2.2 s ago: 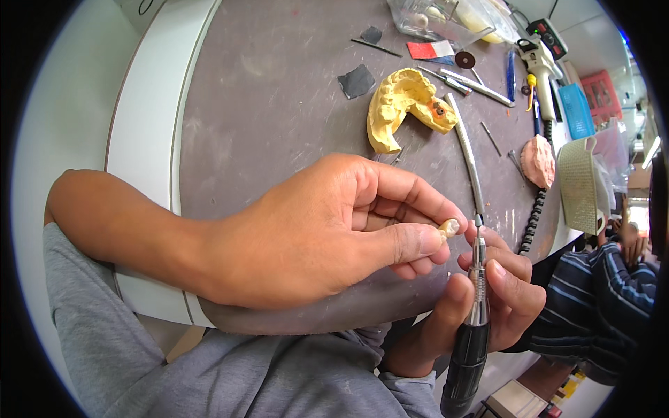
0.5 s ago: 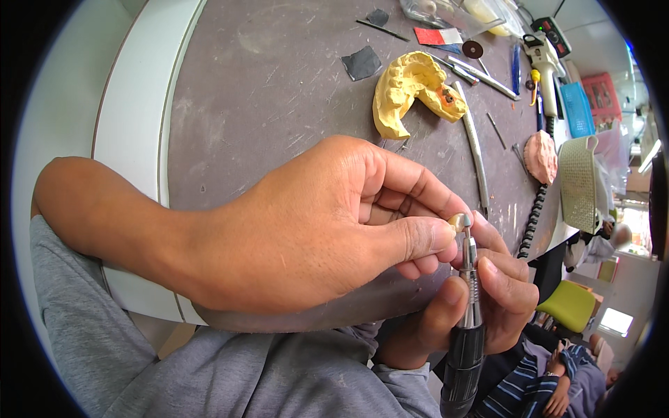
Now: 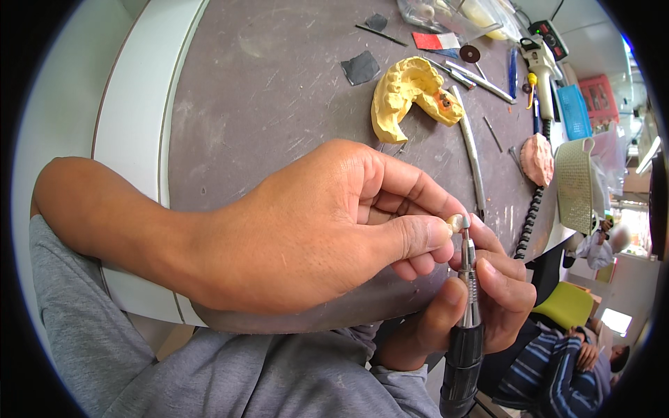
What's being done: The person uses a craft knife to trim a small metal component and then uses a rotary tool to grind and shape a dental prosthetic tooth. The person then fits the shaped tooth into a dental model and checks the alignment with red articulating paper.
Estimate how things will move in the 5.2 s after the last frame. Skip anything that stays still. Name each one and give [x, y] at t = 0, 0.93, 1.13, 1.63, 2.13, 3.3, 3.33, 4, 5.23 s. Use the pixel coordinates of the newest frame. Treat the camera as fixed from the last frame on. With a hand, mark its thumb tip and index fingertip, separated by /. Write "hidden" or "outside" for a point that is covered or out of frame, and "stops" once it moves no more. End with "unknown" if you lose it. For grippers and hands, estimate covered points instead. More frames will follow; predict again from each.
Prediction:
right hand: [441, 280]/[488, 266] [436, 291]/[486, 270] [435, 290]/[485, 267] [443, 291]/[492, 270] [438, 289]/[487, 269] [445, 304]/[488, 270] [445, 304]/[489, 270] [446, 303]/[494, 272] [442, 299]/[489, 271]

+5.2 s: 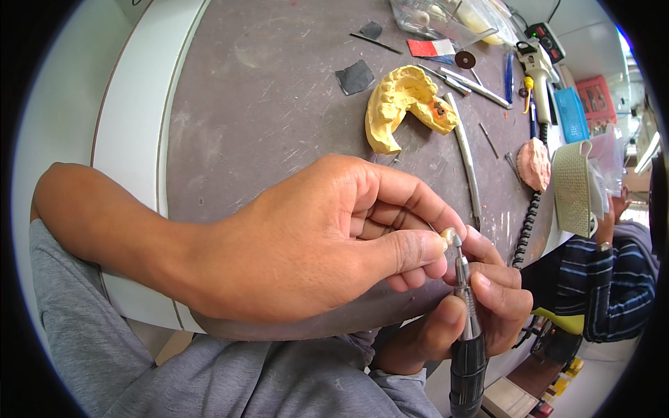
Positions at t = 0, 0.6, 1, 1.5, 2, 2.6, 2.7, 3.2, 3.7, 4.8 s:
right hand: [437, 306]/[484, 277] [430, 308]/[487, 282] [419, 305]/[483, 283] [427, 302]/[482, 280] [423, 302]/[475, 279] [421, 307]/[477, 279] [422, 308]/[476, 278] [419, 301]/[482, 289] [404, 300]/[476, 288] [416, 305]/[483, 290]

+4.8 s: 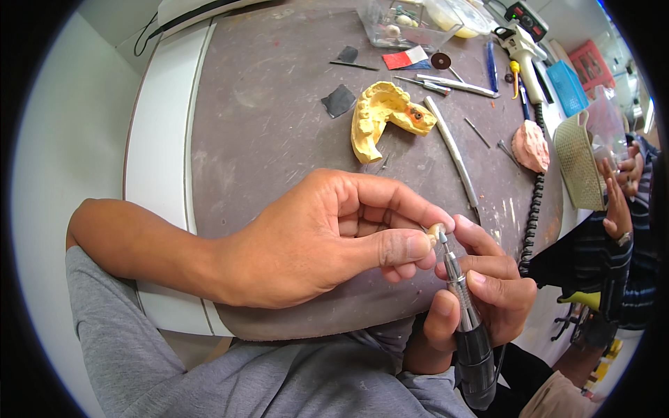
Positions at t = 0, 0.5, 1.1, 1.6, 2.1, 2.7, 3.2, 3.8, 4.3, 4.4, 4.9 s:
small ivory dental prosthetic tooth: [435, 232] [434, 233] [433, 233] [428, 233] [427, 240] stops
black and silver rotary tool: [470, 326] [467, 328] [468, 328] [472, 329] [460, 334] stops
left hand: [426, 243]/[438, 228] [423, 244]/[438, 225] [423, 242]/[437, 226] [419, 250]/[435, 220] [420, 255]/[423, 229] [422, 258]/[423, 232] [421, 257]/[422, 234] [413, 258]/[416, 234] [412, 260]/[412, 226] stops
right hand: [417, 294]/[476, 272] [416, 294]/[471, 275] [415, 298]/[473, 274] [424, 305]/[489, 279] [409, 313]/[475, 285] [409, 308]/[474, 284] [407, 309]/[470, 284] [414, 311]/[477, 284] [409, 311]/[473, 282] [407, 312]/[472, 281] [409, 310]/[469, 278]

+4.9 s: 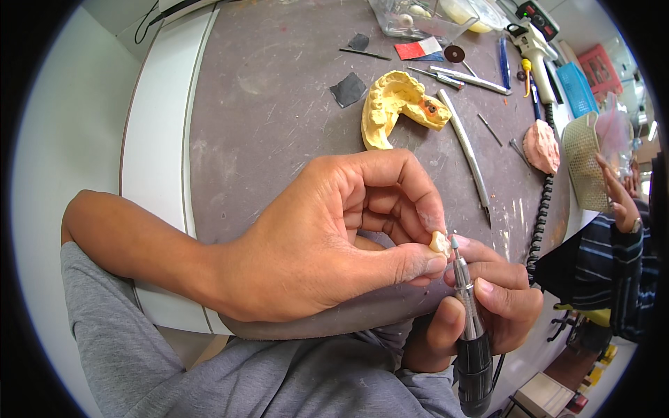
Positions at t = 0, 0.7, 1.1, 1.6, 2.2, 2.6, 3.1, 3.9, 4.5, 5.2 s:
small ivory dental prosthetic tooth: [440, 243] [442, 243] [444, 243] [444, 239] [442, 238] [451, 232] stops
black and silver rotary tool: [473, 334] [476, 334] [477, 335] [478, 338] [469, 348] [471, 341] [481, 331] [480, 331] [481, 331] [487, 332]
left hand: [429, 264]/[428, 228] [430, 265]/[432, 224] [432, 264]/[434, 228] [434, 256]/[441, 226] [426, 259]/[429, 225] [429, 253]/[433, 224] [427, 262]/[434, 233] [430, 257]/[434, 235] [429, 257]/[429, 232] [428, 258]/[440, 233]
right hand: [421, 312]/[484, 281] [428, 311]/[487, 281] [428, 313]/[489, 281] [425, 313]/[493, 289] [420, 331]/[485, 305] [424, 315]/[488, 290] [440, 306]/[502, 280] [435, 305]/[496, 277] [435, 307]/[495, 279] [448, 311]/[504, 280]

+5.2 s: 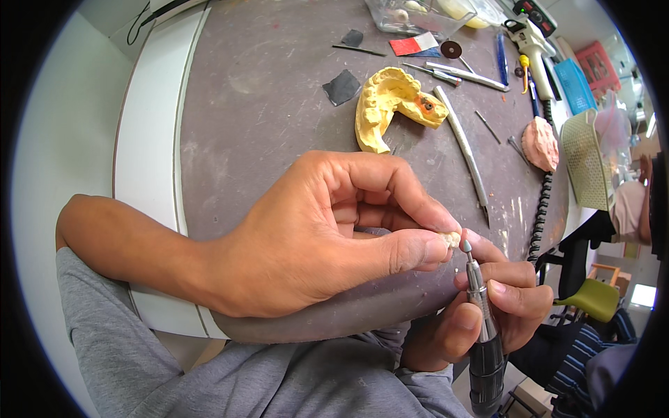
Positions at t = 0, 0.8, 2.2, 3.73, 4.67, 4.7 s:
left hand: [425, 261]/[437, 236] [428, 235]/[436, 223] [423, 246]/[433, 231] stops
right hand: [446, 315]/[503, 284] [450, 318]/[505, 286] [439, 321]/[499, 286] [427, 311]/[490, 284] [441, 313]/[499, 282] [444, 311]/[501, 281]

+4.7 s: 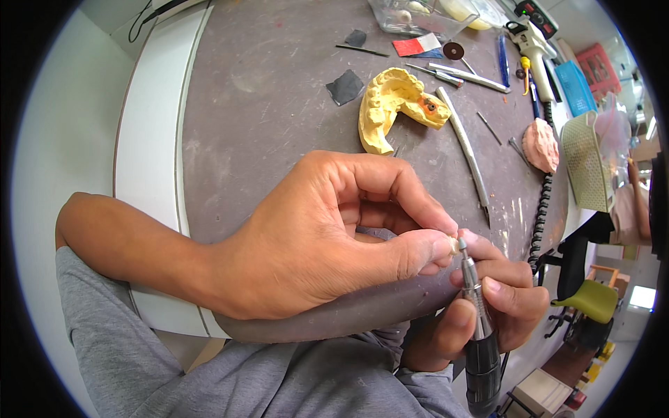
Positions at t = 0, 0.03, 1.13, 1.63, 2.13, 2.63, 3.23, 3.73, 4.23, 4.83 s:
small ivory dental prosthetic tooth: [454, 246] [453, 246] [454, 252] [445, 254] [448, 255] [445, 250] [446, 242] [447, 240] [445, 236] [442, 200]
black and silver rotary tool: [481, 334] [483, 333] [498, 307] [485, 338] [474, 338] [476, 331] [473, 327] [476, 327] [477, 321] [578, 255]
left hand: [426, 253]/[437, 234] [426, 252]/[436, 234] [423, 271]/[436, 245] [435, 269]/[440, 245] [438, 254]/[443, 237] [433, 245]/[444, 236] [434, 231]/[441, 233] [433, 227]/[440, 230] [431, 223]/[441, 227] [458, 228]/[447, 221]
right hand: [442, 314]/[500, 282] [445, 312]/[501, 282] [434, 259]/[500, 243] [455, 303]/[509, 283] [414, 318]/[490, 295] [419, 309]/[492, 287] [425, 296]/[488, 282] [429, 292]/[491, 280] [435, 288]/[494, 275] [542, 240]/[543, 242]

